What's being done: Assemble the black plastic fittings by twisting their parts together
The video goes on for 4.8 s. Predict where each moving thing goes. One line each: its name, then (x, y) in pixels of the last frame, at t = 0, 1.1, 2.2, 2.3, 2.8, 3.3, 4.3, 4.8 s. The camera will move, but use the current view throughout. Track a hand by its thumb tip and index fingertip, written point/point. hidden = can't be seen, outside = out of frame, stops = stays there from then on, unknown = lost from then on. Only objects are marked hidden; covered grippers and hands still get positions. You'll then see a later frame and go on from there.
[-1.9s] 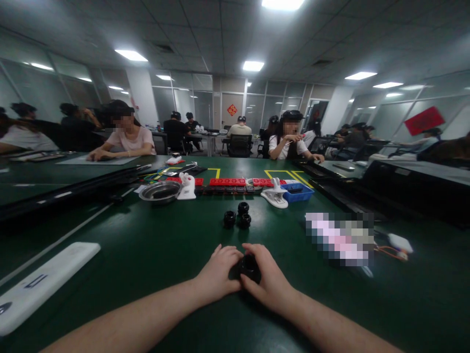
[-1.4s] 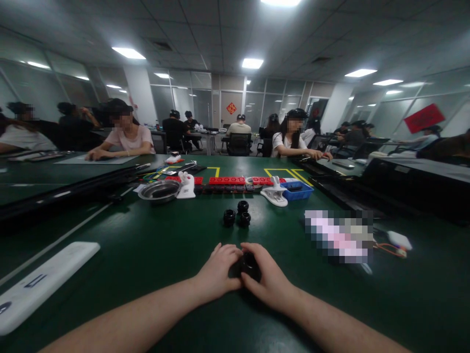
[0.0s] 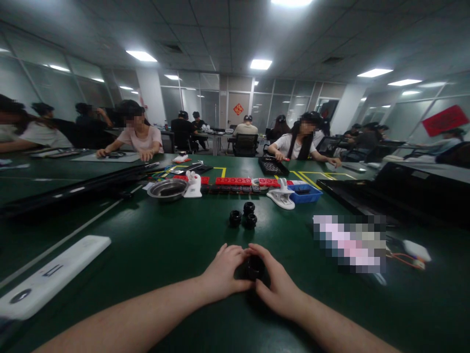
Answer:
right hand: (259, 281)/(250, 247) (255, 275)/(249, 253) (250, 271)/(253, 243) (254, 272)/(254, 244) (250, 273)/(255, 246) (250, 273)/(251, 241) (253, 274)/(251, 243) (255, 279)/(248, 250)

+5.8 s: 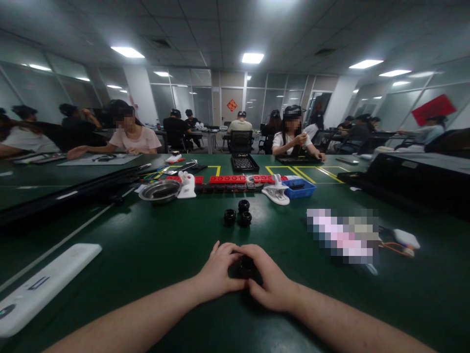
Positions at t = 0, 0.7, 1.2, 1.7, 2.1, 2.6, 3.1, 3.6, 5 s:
right hand: (251, 282)/(239, 251) (242, 275)/(244, 241) (243, 275)/(244, 244) (239, 283)/(243, 244) (244, 281)/(241, 246) (243, 278)/(244, 246) (247, 275)/(245, 247) (245, 275)/(245, 247) (244, 276)/(247, 242)

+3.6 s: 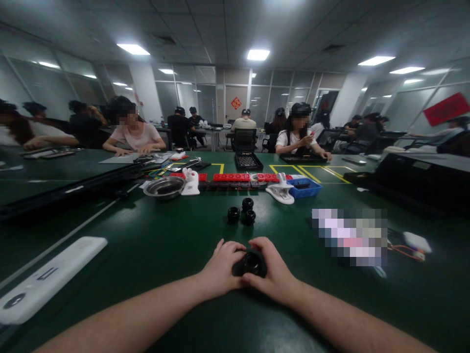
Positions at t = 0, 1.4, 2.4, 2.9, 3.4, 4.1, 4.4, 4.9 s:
right hand: (249, 273)/(250, 245) (248, 274)/(251, 240) (249, 273)/(249, 242) (251, 273)/(245, 247) (253, 275)/(246, 245) (252, 270)/(249, 239) (232, 214)/(233, 202) (232, 214)/(233, 200)

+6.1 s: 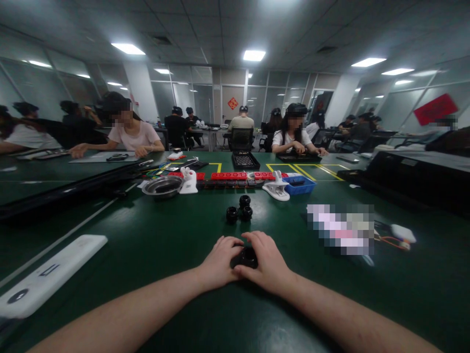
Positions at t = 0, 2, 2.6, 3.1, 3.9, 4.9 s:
black plastic fitting cap: (248, 256) (241, 261) (220, 270) (135, 229) (140, 233) (140, 233)
black plastic fitting base: (237, 261) (137, 238) stops
black plastic fitting: (245, 201) (245, 201) (245, 201) (245, 201) (245, 201) (257, 271)
left hand: (246, 276)/(249, 254) (199, 242)/(200, 229) (220, 286)/(226, 261) (140, 232)/(134, 222) (283, 318)/(282, 271) (248, 280)/(240, 261)
right hand: (241, 267)/(242, 240) (242, 275)/(238, 242) (239, 304)/(230, 266) (242, 273)/(232, 255) (251, 196)/(252, 193) (256, 281)/(250, 260)

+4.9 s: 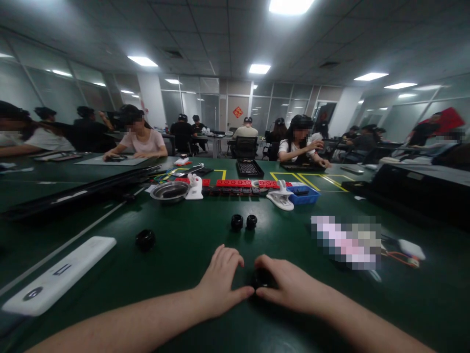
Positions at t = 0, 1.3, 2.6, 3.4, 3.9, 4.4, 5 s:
black plastic fitting: (262, 280) (248, 275) stops
right hand: (261, 291)/(255, 269) (244, 291)/(240, 253) (252, 288)/(241, 259) (242, 293)/(243, 258) (243, 290)/(242, 260) (246, 286)/(240, 263) (252, 288)/(242, 258)

